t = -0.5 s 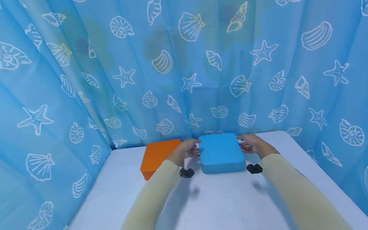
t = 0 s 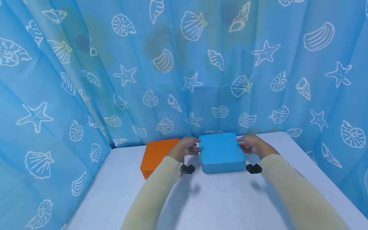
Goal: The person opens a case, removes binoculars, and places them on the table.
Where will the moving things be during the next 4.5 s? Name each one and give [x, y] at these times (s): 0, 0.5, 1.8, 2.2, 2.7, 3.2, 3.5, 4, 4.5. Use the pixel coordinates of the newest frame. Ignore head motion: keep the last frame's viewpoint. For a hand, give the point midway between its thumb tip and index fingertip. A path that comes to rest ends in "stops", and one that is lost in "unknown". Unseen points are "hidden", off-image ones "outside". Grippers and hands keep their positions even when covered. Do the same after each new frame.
blue square lid: [221, 148] [220, 148] [220, 149] [221, 157] [223, 169] [225, 184] [226, 192] [230, 201] [231, 206]
left hand: [201, 142] [200, 142] [201, 147] [201, 154] [201, 164] [201, 177] [202, 185] [205, 193] [206, 197]
right hand: [239, 138] [238, 143] [238, 141] [239, 148] [242, 159] [245, 172] [248, 178] [252, 187] [253, 191]

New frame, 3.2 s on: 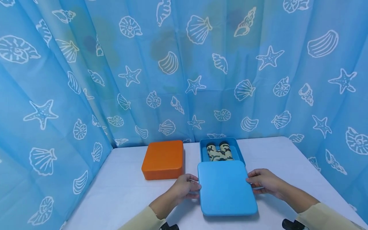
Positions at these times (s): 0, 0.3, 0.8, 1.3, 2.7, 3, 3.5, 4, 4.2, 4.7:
blue square lid: [226, 187] [227, 195] [231, 205] [232, 209] stops
left hand: [202, 180] [203, 187] [206, 196] [206, 200] [205, 200] [204, 178] [210, 158] unknown
right hand: [246, 176] [249, 182] [253, 192] [254, 196] [252, 197] [250, 179] [234, 153] [222, 154] stops

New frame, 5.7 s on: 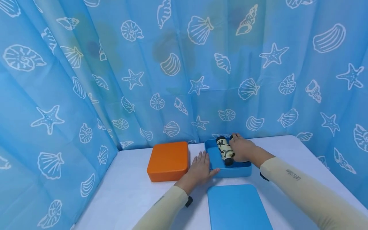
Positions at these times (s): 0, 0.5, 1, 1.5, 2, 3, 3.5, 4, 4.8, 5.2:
camouflage binoculars: [230, 150] [246, 149] [260, 147] [272, 151] [274, 155] stops
right hand: [232, 148] [247, 146] [261, 145] [271, 149] [274, 153] [274, 153] [260, 149] [226, 147] [192, 150] [190, 148]

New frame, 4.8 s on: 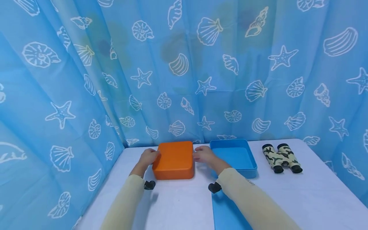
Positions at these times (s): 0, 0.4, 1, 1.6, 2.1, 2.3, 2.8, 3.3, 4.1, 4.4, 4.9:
orange square lid: [174, 156] [174, 156] [174, 156] [174, 155] [175, 155] [175, 154] [175, 153] [175, 154] [172, 169] [169, 179] [169, 196]
left hand: [161, 151] [161, 150] [161, 149] [161, 149] [163, 152] [164, 152] [162, 153] [162, 152] [157, 164] [154, 173] [152, 188]
right hand: [197, 150] [195, 148] [196, 148] [195, 150] [195, 153] [195, 153] [195, 151] [194, 151] [194, 164] [193, 173] [194, 190]

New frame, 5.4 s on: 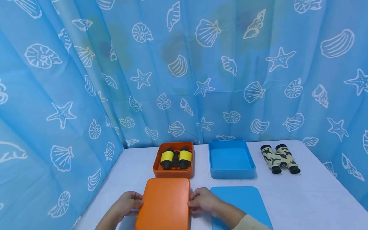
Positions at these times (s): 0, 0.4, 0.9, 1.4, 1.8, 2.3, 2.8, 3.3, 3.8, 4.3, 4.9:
left hand: [148, 197] [148, 200] [149, 202] [150, 203] [149, 202] [155, 174] [165, 157] stops
right hand: [191, 199] [190, 202] [191, 204] [191, 204] [192, 204] [193, 173] [187, 160] [181, 158] [177, 159] stops

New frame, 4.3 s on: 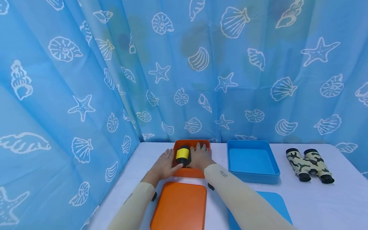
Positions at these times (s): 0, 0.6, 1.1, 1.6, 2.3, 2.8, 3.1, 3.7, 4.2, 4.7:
yellow and black binoculars: [189, 156] [189, 156] [188, 155] [192, 150] [213, 151] [231, 156] [245, 159] [274, 166] [292, 179] [313, 194]
right hand: [192, 155] [192, 156] [191, 152] [195, 148] [214, 149] [232, 153] [246, 157] [272, 164] [289, 176] [307, 191]

